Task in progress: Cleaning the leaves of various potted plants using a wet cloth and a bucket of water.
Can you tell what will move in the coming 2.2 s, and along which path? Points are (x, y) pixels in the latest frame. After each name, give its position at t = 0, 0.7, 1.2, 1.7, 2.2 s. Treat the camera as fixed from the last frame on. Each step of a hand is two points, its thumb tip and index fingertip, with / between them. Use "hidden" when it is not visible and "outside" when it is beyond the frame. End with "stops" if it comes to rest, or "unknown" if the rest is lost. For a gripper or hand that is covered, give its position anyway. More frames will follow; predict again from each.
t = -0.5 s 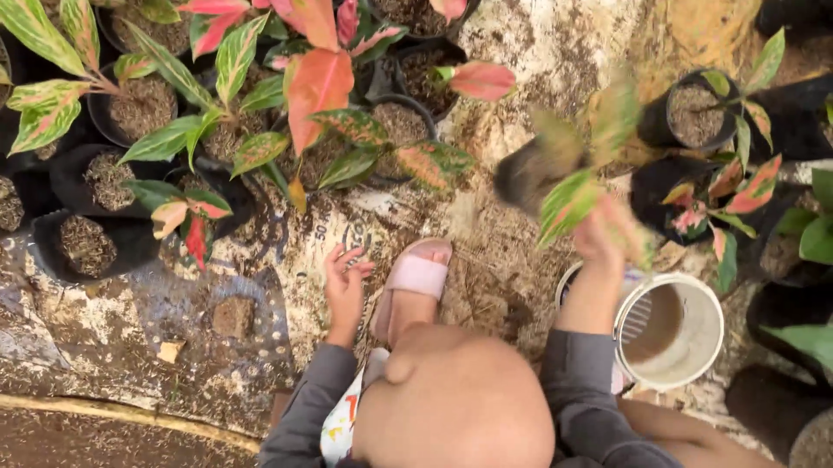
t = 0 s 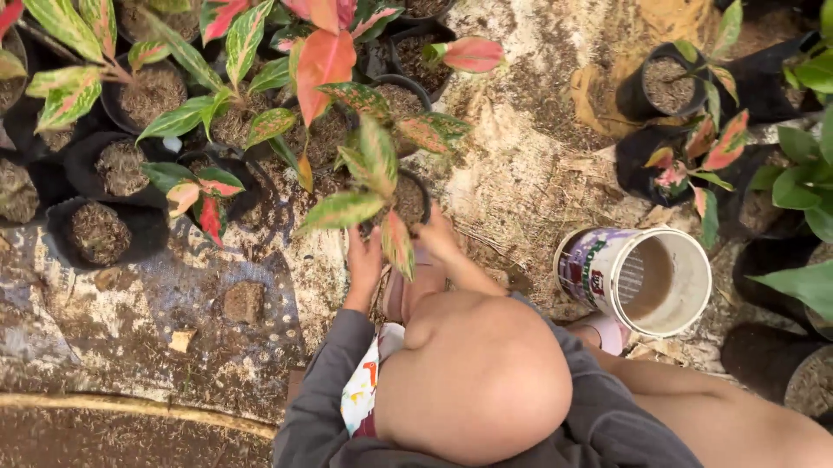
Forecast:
black pot with green variegated plant: (397, 205) (377, 196) stops
black pot with small narrow-leaved plant: (662, 85) (662, 85) (662, 85) (637, 60) (334, 176)
left hand: (381, 225)/(364, 216) (354, 225)/(331, 202) (347, 268)/(341, 252) (320, 302)/(309, 281) (277, 348)/(228, 315)
right hand: (407, 225)/(420, 196) (610, 153)/(598, 159) (631, 84)/(611, 94) (639, 85)/(628, 78) (433, 163)/(423, 160)

